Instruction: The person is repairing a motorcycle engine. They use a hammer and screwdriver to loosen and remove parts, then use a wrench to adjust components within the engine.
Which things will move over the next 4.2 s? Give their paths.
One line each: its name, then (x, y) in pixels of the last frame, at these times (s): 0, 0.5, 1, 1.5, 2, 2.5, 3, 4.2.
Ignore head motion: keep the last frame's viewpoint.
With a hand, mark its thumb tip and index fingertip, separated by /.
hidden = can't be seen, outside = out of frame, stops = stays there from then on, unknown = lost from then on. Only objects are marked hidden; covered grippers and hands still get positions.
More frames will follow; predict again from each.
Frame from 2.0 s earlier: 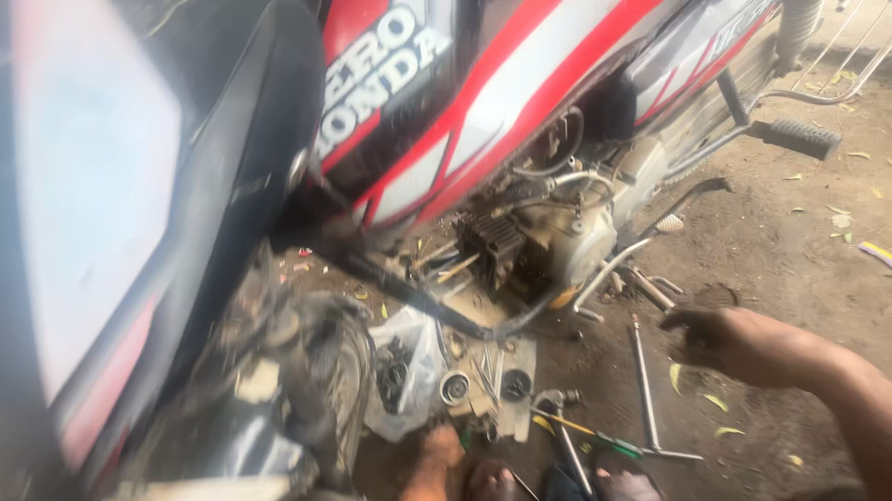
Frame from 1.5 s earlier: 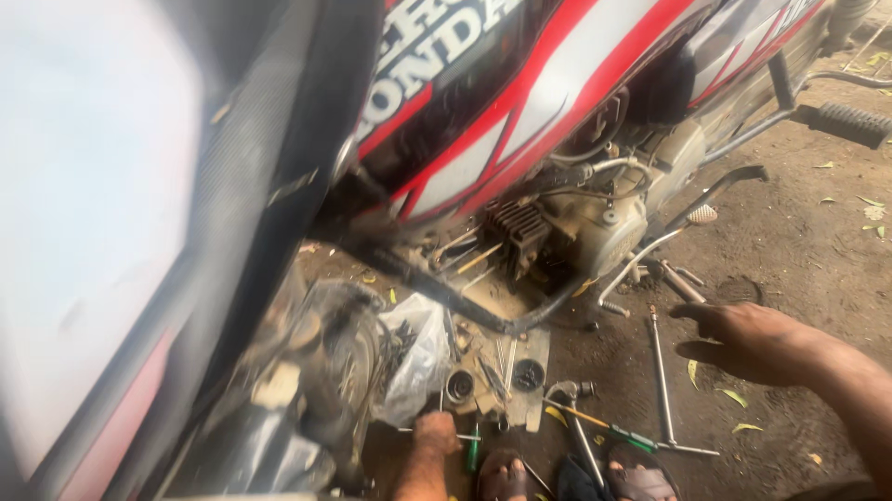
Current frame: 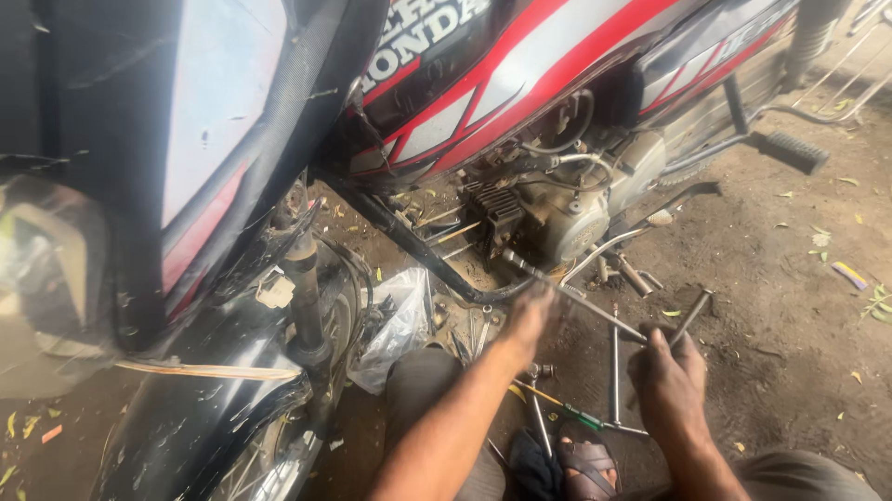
T-handle socket wrench: (592, 309) (560, 263) (543, 268) (523, 269) (528, 288) (537, 302) (519, 318) hidden
left hand: (552, 289)/(559, 297) (547, 258)/(550, 264) (630, 343)/(632, 363) (652, 345)/(650, 348) (598, 302)/(598, 316) (582, 300)/(586, 314) (570, 280)/(574, 293) (557, 356)/(554, 371)
right hand: (656, 335)/(639, 335) (633, 320)/(626, 321) (646, 304)/(636, 308) (582, 326)/(594, 327) (621, 374)/(618, 356) (636, 377)/(633, 363) (623, 401)/(618, 401) (601, 308)/(598, 302)

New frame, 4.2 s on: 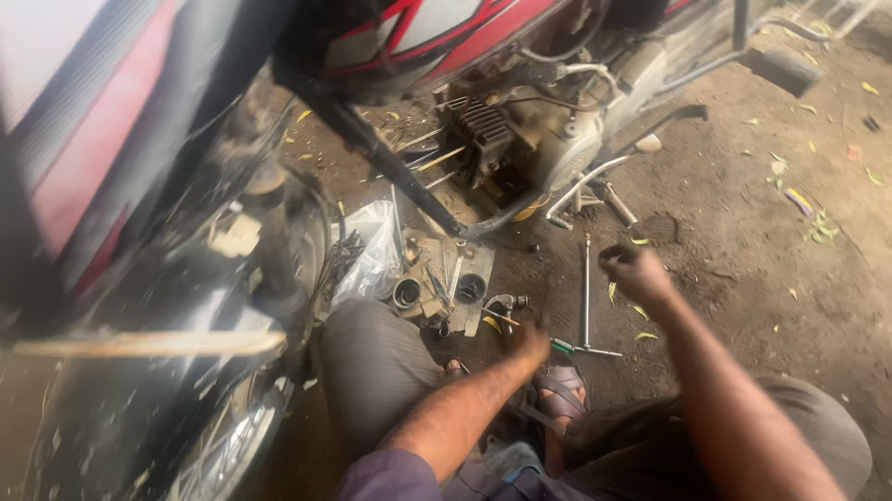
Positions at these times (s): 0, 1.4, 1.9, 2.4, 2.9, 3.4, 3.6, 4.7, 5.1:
T-handle socket wrench: hidden (596, 348) (557, 399) stops
claw hammer: (506, 302) (506, 302) (506, 302) (543, 303) (585, 330) (673, 299) outside (687, 161) (679, 172)
thin metal punch tool: hidden hidden hidden hidden (527, 228) (588, 236) (587, 232) (580, 205) (580, 205)
left hand: (552, 314)/(546, 330) (488, 366)/(483, 367) (501, 376)/(490, 379) (512, 329)/(501, 330) (519, 218)/(520, 217) (580, 231)/(583, 227) (575, 223)/(586, 220) (578, 199)/(582, 192) (578, 198)/(581, 194)
right hand: (608, 269)/(604, 262) (617, 310)/(613, 318) (576, 350)/(583, 347) (530, 355)/(535, 358) (538, 335)/(531, 345) (619, 301)/(598, 322) (702, 277)/(682, 302) (611, 276)/(605, 305) (603, 282)/(597, 307)

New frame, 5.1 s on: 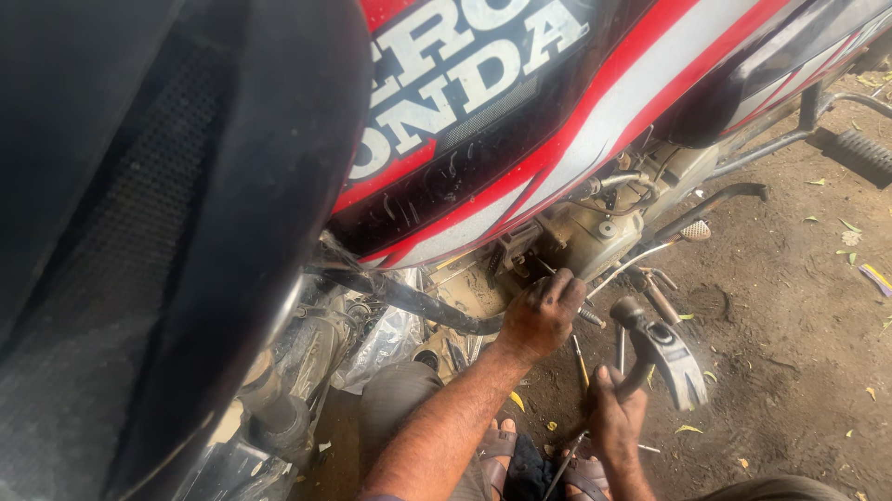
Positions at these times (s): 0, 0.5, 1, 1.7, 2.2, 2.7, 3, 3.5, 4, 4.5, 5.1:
claw hammer: (661, 348) (635, 342) (633, 340) (629, 335) (662, 336) (660, 338) (658, 350) (696, 381) (653, 340) (652, 343) (637, 343)

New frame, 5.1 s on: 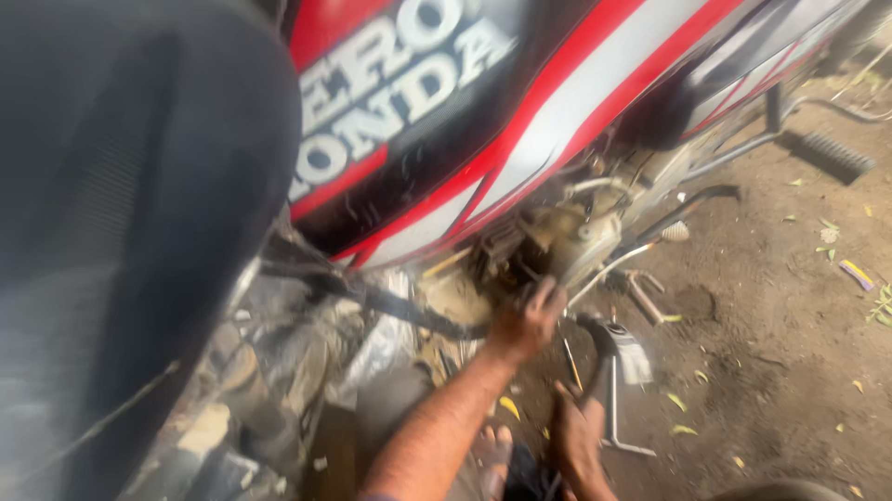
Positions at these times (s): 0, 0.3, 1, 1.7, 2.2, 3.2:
claw hammer: (616, 345) (632, 346) (682, 391) (690, 458) stops
long green-handled screwdriver: (576, 376) (576, 376) (576, 376) (534, 336) (504, 308) (441, 326)
left hand: (551, 300)/(560, 292) (561, 304)/(562, 298) (547, 379)/(541, 374) (516, 450)/(499, 432) (415, 341)/(419, 325) (392, 379)/(386, 363)
right hand: (579, 386)/(574, 399) (575, 384)/(574, 407) (643, 407)/(651, 412) (588, 409)/(597, 413) (472, 314)/(473, 322) (470, 295)/(466, 305)

